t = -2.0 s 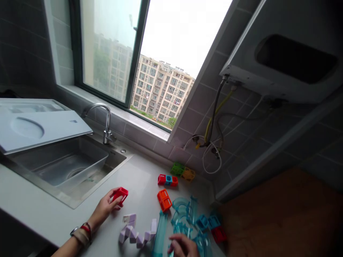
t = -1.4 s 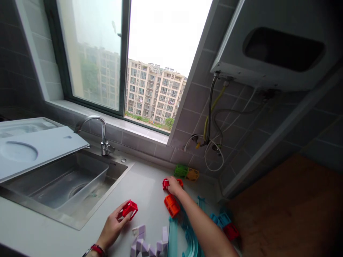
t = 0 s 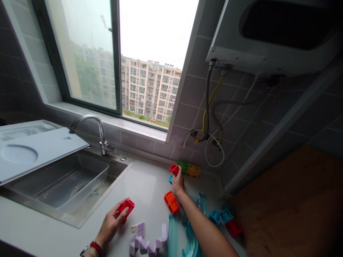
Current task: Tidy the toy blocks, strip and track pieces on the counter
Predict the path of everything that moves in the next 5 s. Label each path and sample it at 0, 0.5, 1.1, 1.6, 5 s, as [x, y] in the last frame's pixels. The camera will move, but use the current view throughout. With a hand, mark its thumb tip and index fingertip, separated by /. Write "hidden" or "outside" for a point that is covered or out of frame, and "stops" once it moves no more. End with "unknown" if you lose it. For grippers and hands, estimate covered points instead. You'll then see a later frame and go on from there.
red cube block: [126, 208] [126, 209] [139, 233] outside outside
red cube block: [174, 169] [174, 173] [175, 231] outside outside
red cube block: [233, 228] [233, 228] [233, 228] [233, 228] [240, 239]
left hand: [129, 207]/[130, 199] [130, 207]/[130, 199] [141, 228]/[148, 223] outside/[168, 253] outside
right hand: [172, 172]/[174, 169] [176, 176]/[176, 169] [175, 247]/[175, 225] outside [252, 244]/[245, 237]

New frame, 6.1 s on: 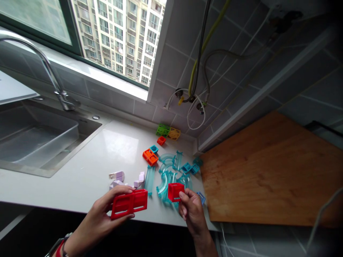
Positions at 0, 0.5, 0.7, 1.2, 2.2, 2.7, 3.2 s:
red cube block: [123, 205] [121, 207] [121, 206] [124, 206] [122, 211] [120, 217] [130, 237]
red cube block: [140, 201] [139, 202] [139, 202] [141, 202] [140, 211] [136, 216] [144, 237]
red cube block: [176, 192] [157, 200] [157, 199] [157, 199] [157, 211] [153, 215] [158, 235]
left hand: [131, 212]/[131, 193] [131, 214]/[130, 195] [131, 213]/[130, 195] [134, 212]/[133, 195] [132, 221]/[132, 201] unknown
right hand: [181, 192]/[183, 199] [162, 198]/[165, 208] [162, 196]/[165, 207] [160, 197]/[164, 206] [145, 229]/[152, 201] [142, 234]/[150, 203] [161, 231]/[160, 197]

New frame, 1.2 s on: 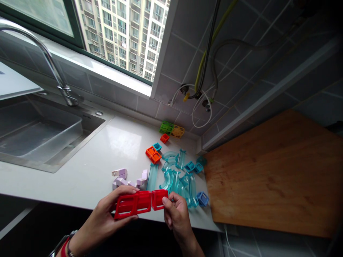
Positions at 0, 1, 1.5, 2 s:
red cube block: [126, 206] [124, 211] [122, 217] [133, 238]
red cube block: [144, 202] [142, 211] [139, 216] [146, 238]
red cube block: [160, 199] [160, 212] [155, 215] [160, 236]
left hand: [136, 213]/[135, 194] [134, 221]/[134, 200] unknown
right hand: [163, 197]/[167, 206] [147, 231]/[154, 201] [144, 234]/[152, 202] [164, 232]/[162, 196]

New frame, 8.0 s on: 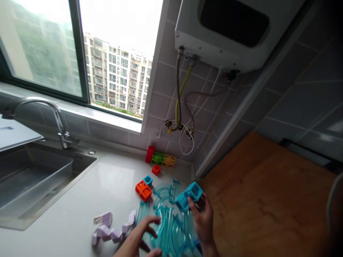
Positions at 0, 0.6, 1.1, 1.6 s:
pair of turquoise cube blocks: [189, 196] [171, 218] [160, 220] [142, 230]
left hand: [162, 247]/[163, 216] [168, 230]/[169, 206] [156, 232]/[160, 211] [143, 243]/[144, 221]
right hand: [192, 200]/[195, 195] [178, 228]/[175, 207] [166, 239]/[169, 211] [145, 248]/[152, 218]

